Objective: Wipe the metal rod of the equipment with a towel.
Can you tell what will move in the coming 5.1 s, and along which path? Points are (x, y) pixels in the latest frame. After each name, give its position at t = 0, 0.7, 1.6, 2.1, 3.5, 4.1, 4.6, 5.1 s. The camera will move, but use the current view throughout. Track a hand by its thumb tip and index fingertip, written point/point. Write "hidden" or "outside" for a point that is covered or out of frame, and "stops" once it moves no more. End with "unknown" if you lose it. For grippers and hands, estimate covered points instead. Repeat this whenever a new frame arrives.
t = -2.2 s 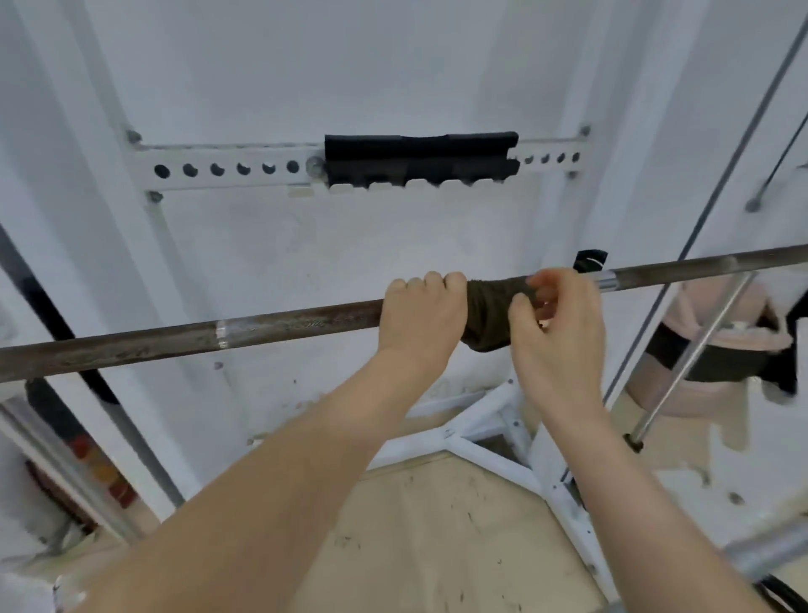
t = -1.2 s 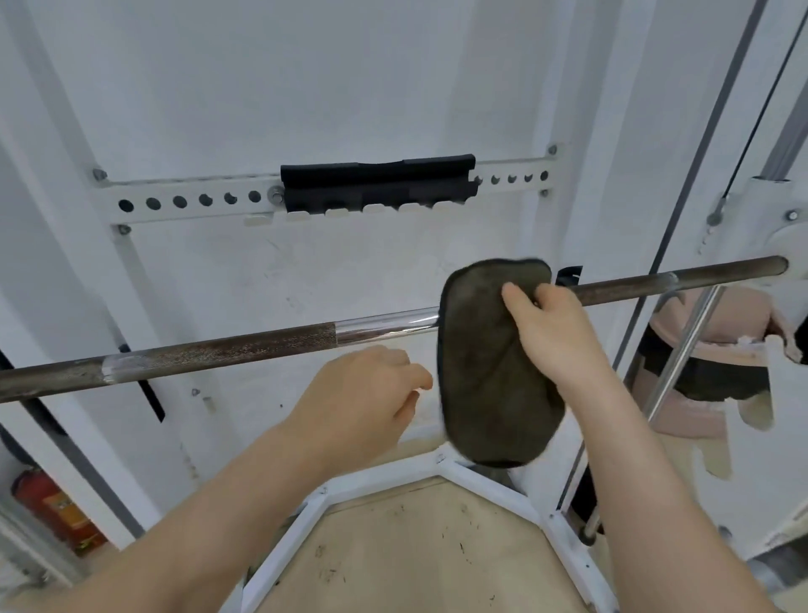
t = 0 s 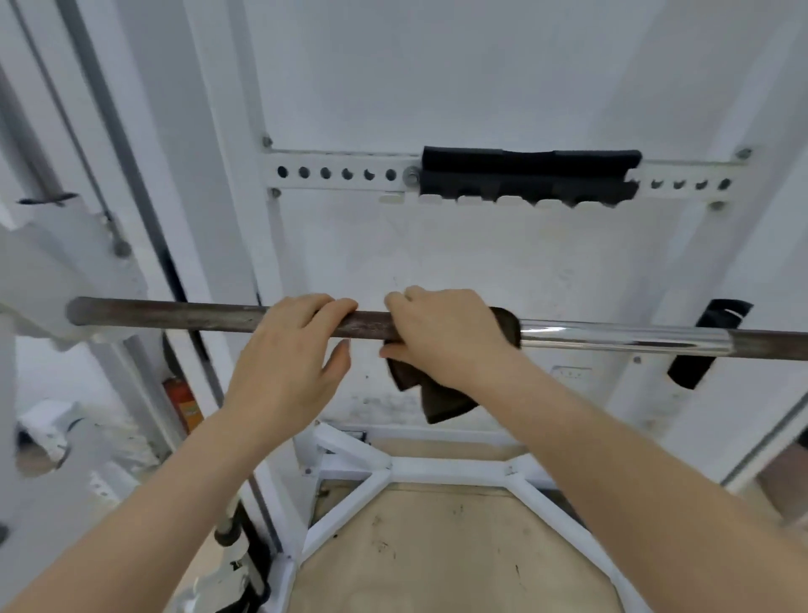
dark olive-brown towel: (451, 367) (524, 381) (584, 396) (654, 366) (76, 366) outside hidden outside
left hand: (342, 343)/(348, 307) (466, 318)/(445, 327) (590, 371)/(590, 373) (529, 354)/(535, 323) outside/(24, 366) outside unknown
right hand: (377, 339)/(398, 310) (542, 359)/(528, 324) (610, 352)/(608, 341) (708, 369)/(699, 330) (99, 367)/(89, 331) outside unknown

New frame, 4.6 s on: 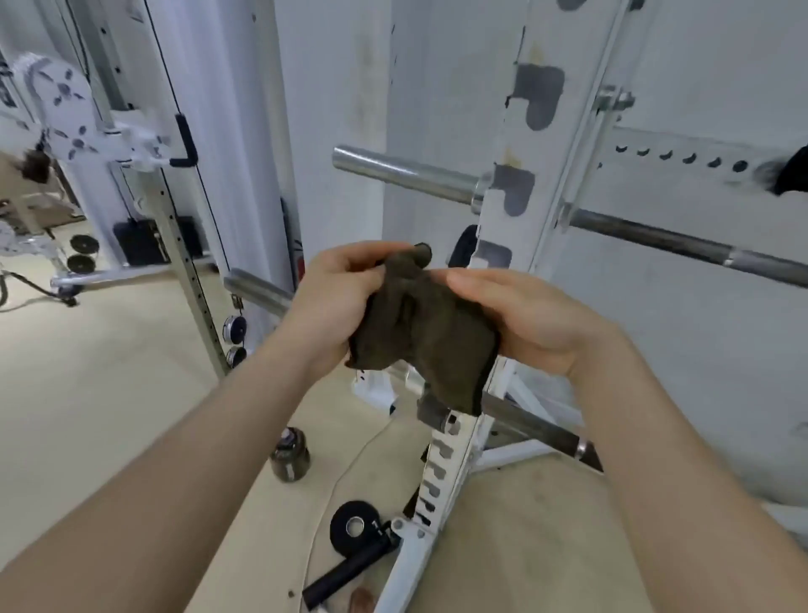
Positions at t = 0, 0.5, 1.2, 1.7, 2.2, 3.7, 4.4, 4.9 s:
dark olive-brown towel: (425, 331) (410, 313) (363, 245) (414, 215) (476, 203) (387, 194) (386, 183) (402, 185)
left hand: (393, 269)/(418, 249) (385, 233)/(414, 230) (372, 169)/(386, 170) (446, 183)/(450, 176) (476, 193)/(480, 185) (411, 177)/(412, 164) (369, 147)/(377, 132) (343, 135)/(348, 162)
right hand: (442, 280)/(414, 283) (417, 269)/(409, 254) (405, 206)/(406, 188) (449, 196)/(454, 184) (475, 204)/(493, 166) (481, 212)/(493, 181) (403, 145)/(398, 144) (390, 153)/(398, 163)

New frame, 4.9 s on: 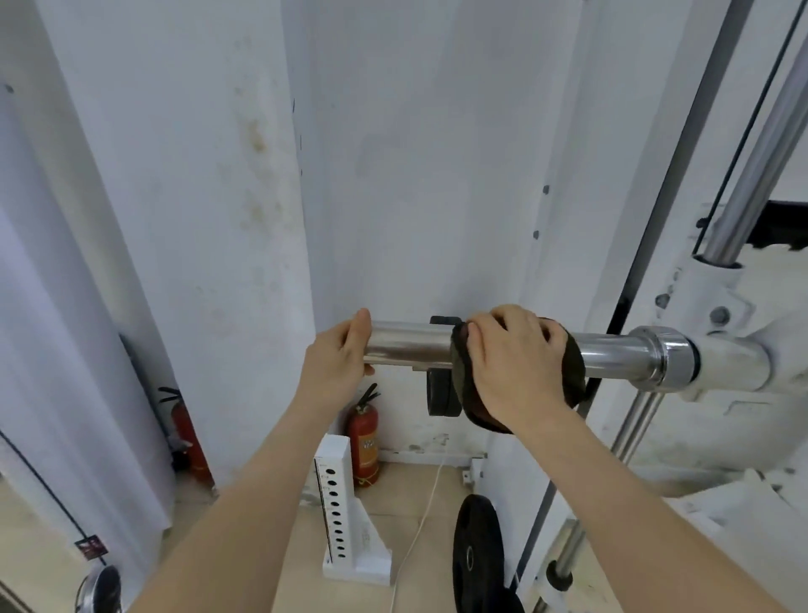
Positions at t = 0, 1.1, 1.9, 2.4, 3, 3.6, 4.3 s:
dark olive-brown towel: (515, 374) (555, 370) (441, 369) (442, 356) (502, 363) (585, 360) (382, 358)
left hand: (364, 307)/(378, 346) (372, 334)/(386, 324) (367, 322)/(364, 366) (361, 312)/(367, 339) (360, 318)/(362, 338) (369, 309)/(381, 334) (329, 334)/(351, 330)
right hand: (477, 326)/(473, 330) (515, 309)/(530, 342) (398, 354)/(403, 320) (382, 339)/(382, 312) (469, 365)/(470, 341) (533, 371)/(543, 344) (342, 325)/(354, 334)

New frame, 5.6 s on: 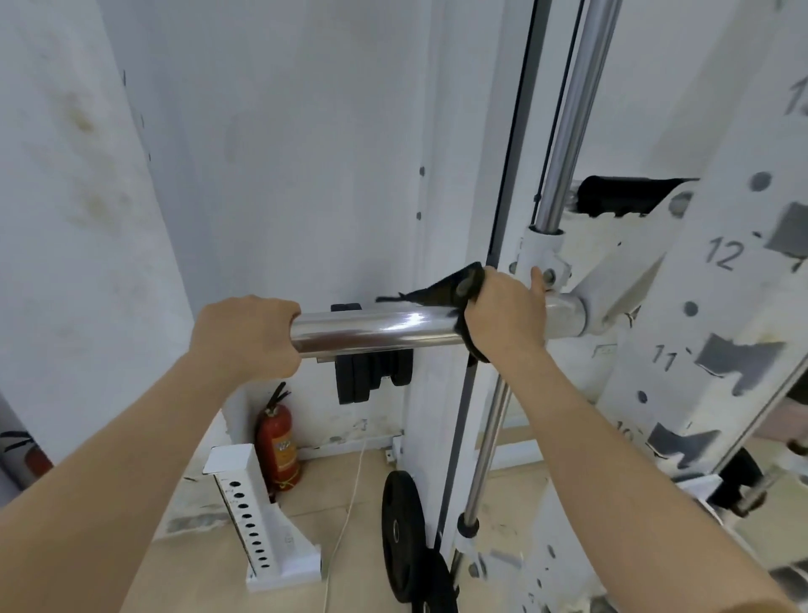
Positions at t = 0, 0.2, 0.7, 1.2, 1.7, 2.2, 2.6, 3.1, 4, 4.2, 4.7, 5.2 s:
dark olive-brown towel: (470, 303) (487, 241) (500, 311) (496, 322) (484, 334) (463, 332) (444, 391) (258, 379) (270, 340) (265, 319) (461, 308) (474, 320)
left hand: (281, 352)/(288, 332) (281, 353)/(302, 314) (407, 357)/(412, 324) (405, 355)/(402, 301) (321, 363)/(328, 305) (271, 341)/(262, 322) (237, 306)/(221, 337) (237, 307)/(236, 332) (226, 299)/(247, 329) (198, 294)/(235, 302) (235, 299)/(258, 298) (233, 296)/(242, 328)
right hand: (487, 291)/(478, 299) (510, 254)/(497, 247) (503, 368)/(523, 296) (475, 354)/(501, 293) (446, 354)/(450, 303) (406, 349)/(411, 306) (459, 374)/(453, 364) (280, 317)/(248, 321) (282, 280)/(261, 312) (193, 337)/(221, 324) (433, 308)/(450, 294) (446, 326)/(473, 287)

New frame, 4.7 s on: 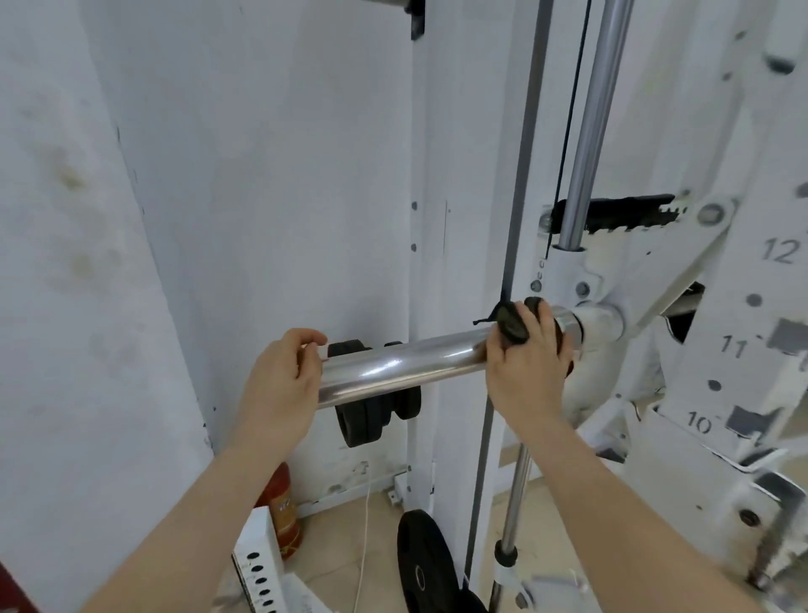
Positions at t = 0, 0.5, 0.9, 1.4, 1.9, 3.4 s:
dark olive-brown towel: (520, 326) (536, 335) (308, 388) outside (160, 609) (238, 527)
left hand: (307, 343)/(324, 339) (307, 339)/(310, 372) (289, 376)/(316, 394) (34, 566)/(30, 607) (51, 573)/(66, 596) (184, 589)/(204, 568)
right hand: (496, 329)/(503, 314) (512, 345)/(527, 305) (262, 408)/(277, 368) (60, 545)/(78, 535) (201, 519)/(195, 527) (276, 541)/(269, 532)

